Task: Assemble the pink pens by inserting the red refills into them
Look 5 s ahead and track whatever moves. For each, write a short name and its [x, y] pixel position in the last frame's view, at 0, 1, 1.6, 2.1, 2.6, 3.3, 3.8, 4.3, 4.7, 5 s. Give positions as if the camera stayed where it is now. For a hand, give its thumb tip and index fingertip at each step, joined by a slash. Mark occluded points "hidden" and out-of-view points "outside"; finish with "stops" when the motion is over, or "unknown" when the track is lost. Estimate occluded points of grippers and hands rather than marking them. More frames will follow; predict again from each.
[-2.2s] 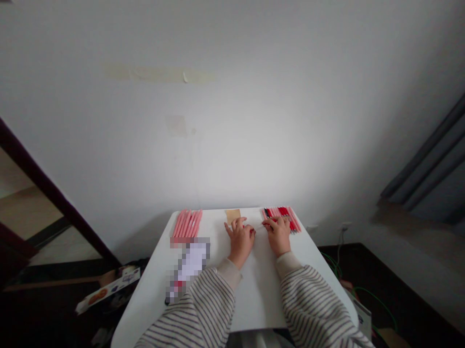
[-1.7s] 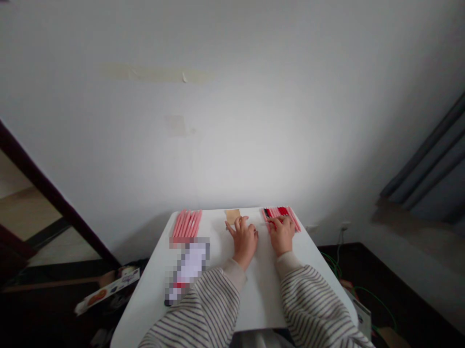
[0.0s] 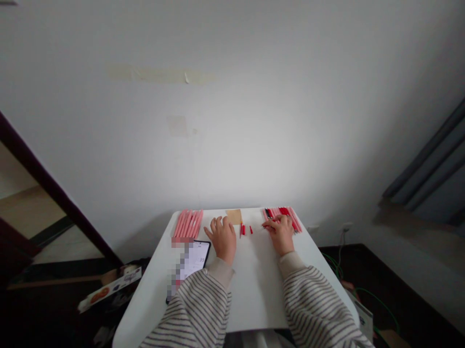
left hand: [229, 225]/[229, 218] [232, 235]/[228, 224] [234, 236]/[223, 226] [234, 236]/[224, 227] [234, 236]/[224, 227] [235, 235]/[225, 226] [234, 235]/[224, 227] [240, 233]/[236, 222] [251, 232]/[249, 229] [250, 231]/[249, 229]
right hand: [268, 226]/[264, 224] [265, 231]/[258, 228] [263, 231]/[259, 224] [264, 231]/[260, 226] [263, 228]/[260, 224] [259, 231]/[255, 226] [258, 231]/[256, 227] [261, 227]/[263, 225] [265, 224]/[266, 225] [266, 224]/[266, 225]

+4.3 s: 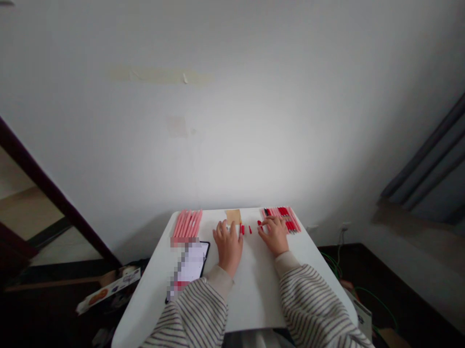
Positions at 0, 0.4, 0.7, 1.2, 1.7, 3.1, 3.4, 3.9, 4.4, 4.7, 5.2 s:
left hand: [239, 234]/[235, 223] [250, 232]/[248, 230] [249, 231]/[248, 230] [249, 230]/[250, 230] [249, 230]/[249, 229] [249, 230]/[249, 229] [248, 229]/[249, 228] [247, 229]/[249, 228] [249, 230]/[249, 228] [246, 229]/[247, 227] [245, 228]/[245, 226]
right hand: [260, 227]/[262, 225] [264, 225]/[265, 226] [265, 224]/[265, 226] [265, 224]/[264, 225] [262, 223]/[260, 225] [257, 228]/[254, 228] [257, 228]/[253, 228] [257, 229]/[253, 229] [257, 227]/[253, 228] [261, 225]/[257, 223] [265, 228]/[257, 228]

